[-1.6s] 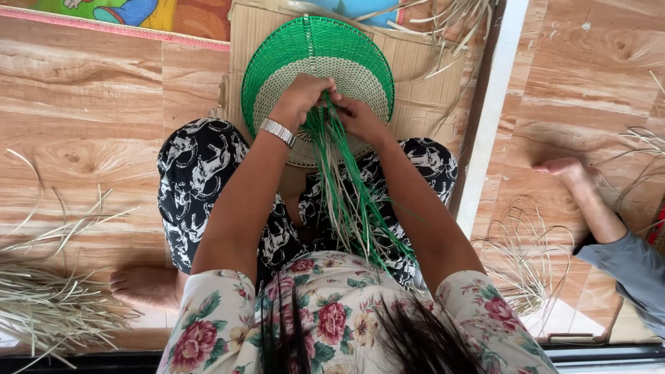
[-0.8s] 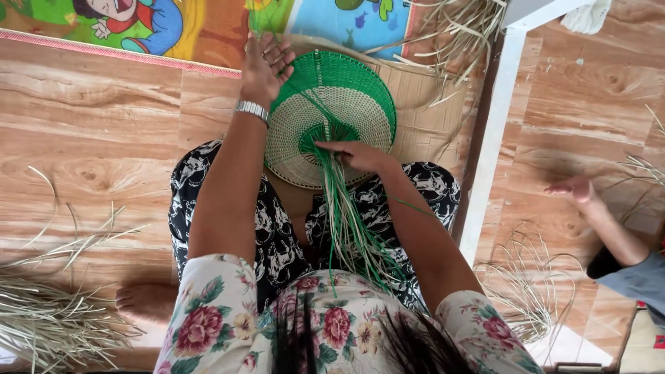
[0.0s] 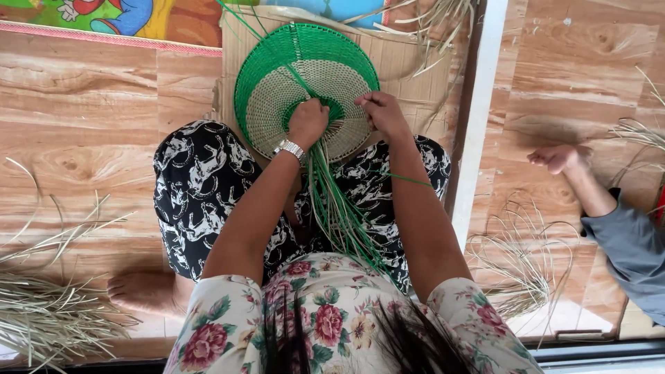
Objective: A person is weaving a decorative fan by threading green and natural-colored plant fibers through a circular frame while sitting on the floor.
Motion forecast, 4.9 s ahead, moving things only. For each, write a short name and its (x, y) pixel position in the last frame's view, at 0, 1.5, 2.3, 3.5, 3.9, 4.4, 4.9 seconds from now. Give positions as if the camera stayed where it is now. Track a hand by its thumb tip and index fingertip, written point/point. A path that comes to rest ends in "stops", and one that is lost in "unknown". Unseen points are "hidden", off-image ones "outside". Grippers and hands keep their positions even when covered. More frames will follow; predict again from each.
left hand: (323, 107)/(318, 118) (333, 118)/(324, 126) (332, 122)/(327, 123) (327, 127)/(322, 131) (328, 124)/(326, 137) (329, 129)/(326, 138) (333, 136)/(325, 142)
right hand: (364, 104)/(358, 102) (365, 111)/(356, 108) (358, 119)/(350, 120) (346, 129)/(344, 123) (350, 129)/(346, 121) (340, 121)/(339, 127) (348, 111)/(337, 120)

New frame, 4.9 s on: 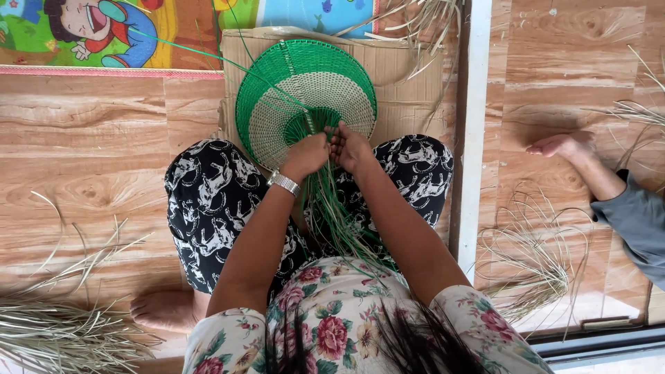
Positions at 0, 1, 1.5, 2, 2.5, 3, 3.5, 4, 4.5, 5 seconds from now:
left hand: (326, 148)/(319, 154) (323, 114)/(322, 119) (325, 122)/(322, 124) (330, 127)/(326, 128) (319, 130)/(322, 132) (316, 125)/(319, 133) (312, 126)/(316, 127) (317, 124)/(319, 128) stops
right hand: (340, 121)/(330, 130) (316, 143)/(318, 153) (316, 145)/(320, 154) (318, 143)/(324, 152) (330, 126)/(334, 139) (326, 129)/(331, 134) (325, 133)/(326, 135) stops

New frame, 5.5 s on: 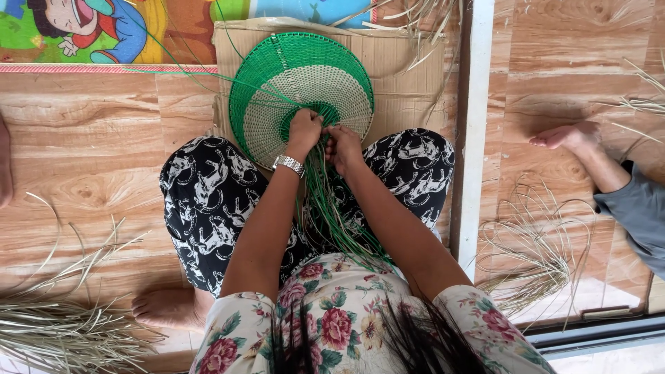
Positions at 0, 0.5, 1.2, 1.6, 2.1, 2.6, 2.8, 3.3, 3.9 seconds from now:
round green and cream woven fan: (301, 104) (302, 103) (303, 104) (313, 140) (313, 105) stops
bunch of green and natural weaving fibers: (326, 204) (327, 203) (328, 206) (336, 232) (337, 204) (337, 203) (336, 202) (337, 200) (337, 196)
left hand: (314, 116)/(317, 120) (322, 115)/(322, 123) (324, 122)/(323, 128) (324, 153)/(332, 159) (311, 113)/(319, 120) (318, 111)/(327, 116) stops
right hand: (331, 127)/(326, 131) (330, 128)/(326, 132) (331, 130)/(329, 137) (344, 158)/(345, 170) (350, 134)/(344, 129) (353, 134)/(345, 122) (345, 131)/(337, 126) (342, 134)/(332, 128) (346, 128)/(337, 125)

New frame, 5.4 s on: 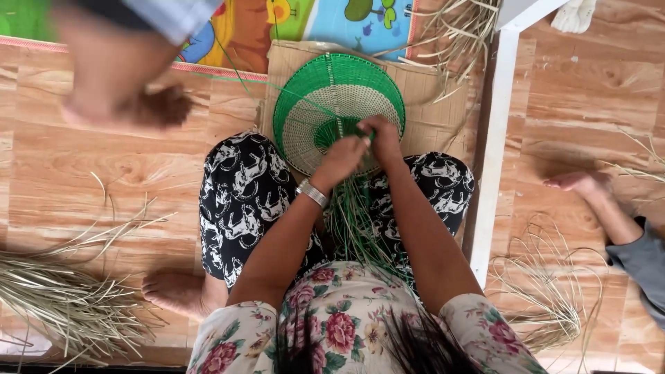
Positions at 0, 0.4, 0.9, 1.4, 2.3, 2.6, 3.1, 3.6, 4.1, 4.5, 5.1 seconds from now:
bunch of green and natural weaving fibers: (354, 213) (352, 203) (354, 203) (352, 203) (352, 201) (351, 201) (351, 203) (351, 202) (345, 205) (346, 199) (349, 195)
left hand: (369, 142)/(364, 156) (320, 133)/(309, 127) (344, 120)/(345, 113) (353, 99)/(343, 104) (340, 115)/(339, 111) (342, 122)/(344, 113) (351, 124)/(351, 114) (355, 101)/(352, 102) (319, 28)/(321, 24) (323, 48)/(308, 24) (369, 114)/(378, 101)
right hand: (362, 127)/(359, 126) (371, 111)/(373, 110) (359, 119)/(362, 116) (340, 125)/(352, 114) (352, 114)/(361, 114) (354, 113)/(358, 109) (356, 120)/(360, 116) (368, 113)/(371, 109) (462, 87)/(466, 87) (473, 76)/(475, 75) (479, 70)/(481, 68)

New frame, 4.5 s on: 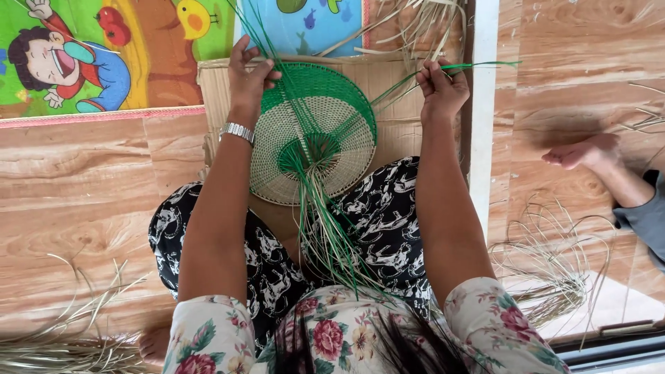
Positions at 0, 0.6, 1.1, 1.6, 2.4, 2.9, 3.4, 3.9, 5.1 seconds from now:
left hand: (268, 64)/(247, 40) (331, 129)/(337, 113) (333, 123)/(330, 122) (334, 130)/(333, 126) (340, 135)/(335, 128) (341, 131)/(338, 127) (336, 134)/(334, 131) (331, 146)/(332, 130) (299, 162)/(304, 156)
right hand: (439, 63)/(442, 60) (444, 55)/(447, 52) (443, 56)/(446, 53) (450, 53)/(452, 53) (437, 57)/(461, 50) (351, 126)/(354, 121) (458, 128)/(454, 123) (340, 136)/(339, 131) (336, 154)/(325, 148)

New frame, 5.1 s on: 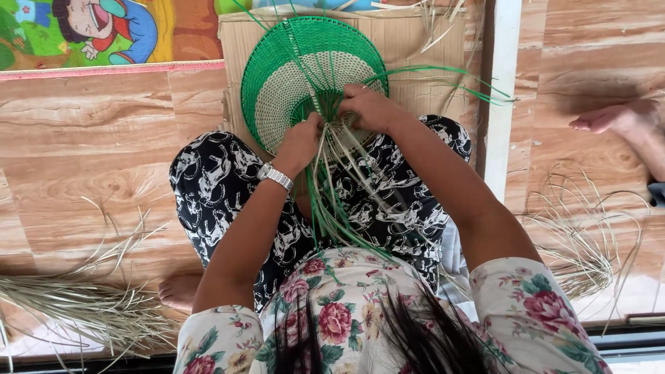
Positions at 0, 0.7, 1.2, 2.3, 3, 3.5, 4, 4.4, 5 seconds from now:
round green and cream woven fan: (315, 90) (322, 93) (314, 94) (322, 92) (326, 91) stops
bunch of green and natural weaving fibers: (343, 182) (349, 189) (367, 168) (372, 186) (374, 177) stops
left hand: (314, 132)/(320, 126) (311, 166)/(317, 170) (342, 140)/(356, 125) (349, 144)/(360, 121) (342, 133)/(349, 122) (351, 130)/(357, 121) (348, 130)/(354, 119) (349, 141)/(346, 125) (352, 127)/(352, 125)
right hand: (353, 125)/(342, 118) (353, 142)/(350, 135) (399, 183)/(394, 178) (373, 130)/(362, 124) (361, 109)/(357, 117) (363, 124)/(365, 120) (363, 126)/(368, 121) (367, 125)/(369, 121) (375, 120)/(371, 110)

